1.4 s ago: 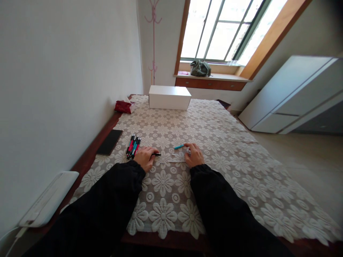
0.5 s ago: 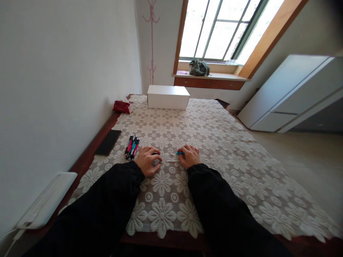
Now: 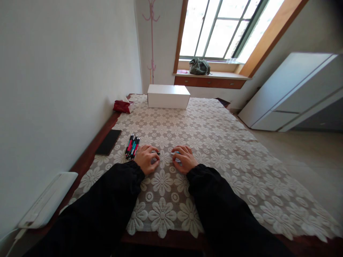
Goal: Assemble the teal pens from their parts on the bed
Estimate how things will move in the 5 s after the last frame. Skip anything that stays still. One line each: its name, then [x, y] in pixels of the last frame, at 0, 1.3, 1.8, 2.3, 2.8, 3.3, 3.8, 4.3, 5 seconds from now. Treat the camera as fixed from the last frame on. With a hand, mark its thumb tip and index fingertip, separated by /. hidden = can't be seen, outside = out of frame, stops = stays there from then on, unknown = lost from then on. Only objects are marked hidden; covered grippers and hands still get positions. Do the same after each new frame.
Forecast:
teal pen barrel: [180, 153] [180, 153] [180, 153] [180, 153] [182, 152] [168, 161] [168, 162] [169, 159] [179, 152]
left hand: [159, 161]/[158, 162] [161, 160]/[160, 160] [164, 163]/[163, 158] [165, 165]/[165, 164] [162, 159]/[162, 159] [163, 160]/[163, 161] [164, 162]/[163, 162] [164, 165]/[169, 158] [162, 159]/[164, 157]
right hand: [174, 161]/[173, 162] [175, 156]/[174, 158] [172, 157]/[170, 159] [166, 164]/[166, 165] [180, 153]/[180, 153] [168, 162]/[167, 161] [166, 164]/[165, 162] [169, 160]/[168, 159] [179, 152]/[182, 144]

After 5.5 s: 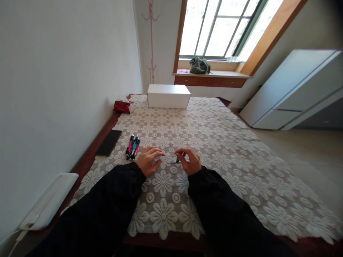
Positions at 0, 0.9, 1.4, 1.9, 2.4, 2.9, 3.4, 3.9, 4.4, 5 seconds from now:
thin white pen refill: [174, 163] [174, 163] [174, 163] [171, 162] [168, 161] stops
left hand: [160, 160]/[165, 157] [160, 163]/[161, 162] [160, 161]/[161, 162] [161, 163]/[163, 162] [160, 161]/[162, 162] [161, 161]/[163, 162] [162, 160]/[163, 162] [164, 161]/[165, 162] [156, 153]/[161, 151] [159, 158]/[161, 157]
right hand: [178, 155]/[178, 151] [174, 155]/[172, 156] [176, 156]/[172, 154] [172, 159]/[171, 161] [170, 163]/[169, 163] [170, 163]/[168, 162] [170, 163]/[168, 162] [169, 164]/[166, 162] [168, 162]/[168, 163] [170, 161]/[170, 161]

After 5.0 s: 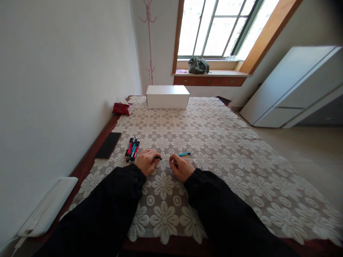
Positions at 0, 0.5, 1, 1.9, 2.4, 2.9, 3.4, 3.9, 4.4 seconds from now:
left hand: [159, 159]/[161, 159] [162, 162]/[163, 162] [164, 166]/[165, 164] [163, 163]/[163, 161] [162, 160]/[161, 158] stops
right hand: [171, 162]/[170, 163] [171, 164]/[170, 164] [169, 166]/[168, 166] [174, 159]/[172, 156] [182, 157]/[178, 156] [181, 160]/[178, 161] [178, 163]/[175, 163] [176, 164]/[171, 159] [176, 163]/[170, 157]

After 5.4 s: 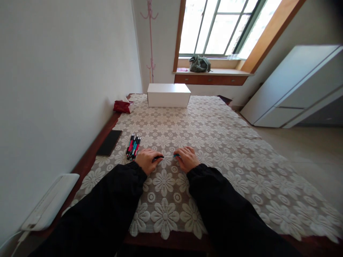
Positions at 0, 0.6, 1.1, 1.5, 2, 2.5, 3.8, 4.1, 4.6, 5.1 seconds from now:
teal pen barrel: [178, 155] [171, 160] [171, 161] [169, 161] [171, 162] [170, 161] [170, 161] [169, 158] [168, 158] [171, 152]
left hand: [162, 159]/[162, 158] [165, 163]/[166, 160] [165, 164]/[167, 161] [166, 164]/[167, 162] [166, 164]/[167, 162] [165, 164]/[166, 162] [165, 163]/[165, 161] [164, 160]/[165, 159] [163, 159]/[164, 158] [158, 153]/[160, 153]
right hand: [177, 156]/[174, 156] [171, 161]/[168, 161] [170, 163]/[169, 163] [169, 163]/[167, 163] [169, 163]/[168, 161] [169, 163]/[169, 163] [169, 162]/[169, 162] [169, 161]/[169, 160] [170, 160]/[170, 161] [178, 154]/[176, 152]

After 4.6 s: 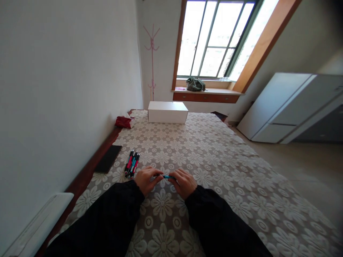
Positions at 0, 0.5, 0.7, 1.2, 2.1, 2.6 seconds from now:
teal pen barrel: [168, 176] [170, 169] [170, 170] [170, 168] [171, 170] [167, 172]
black pen grip section: [160, 176] [159, 169] [158, 170] [160, 169] [159, 169] [156, 172]
left hand: [163, 177]/[163, 175] [157, 170]/[159, 170] [157, 169]/[159, 170] [157, 169]/[157, 166] [154, 166]/[150, 176] [151, 166]/[144, 177]
right hand: [169, 179]/[169, 179] [177, 172]/[176, 169] [177, 172]/[175, 171] [178, 169]/[177, 170] [179, 169]/[180, 176] [177, 172]/[175, 173]

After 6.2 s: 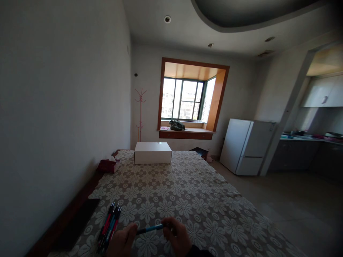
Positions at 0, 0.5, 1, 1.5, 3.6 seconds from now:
teal pen barrel: [155, 228] [160, 225] [158, 225] [160, 232] [187, 204]
black pen grip section: [141, 231] [148, 232] [147, 233] [147, 232] [191, 216]
left hand: [134, 226]/[135, 240] [141, 236]/[141, 238] [144, 238]/[140, 242] [141, 230]/[139, 231] [126, 246]/[138, 236]
right hand: [163, 229]/[160, 226] [169, 220]/[164, 210] [166, 224]/[163, 208] [165, 228]/[165, 234] unknown

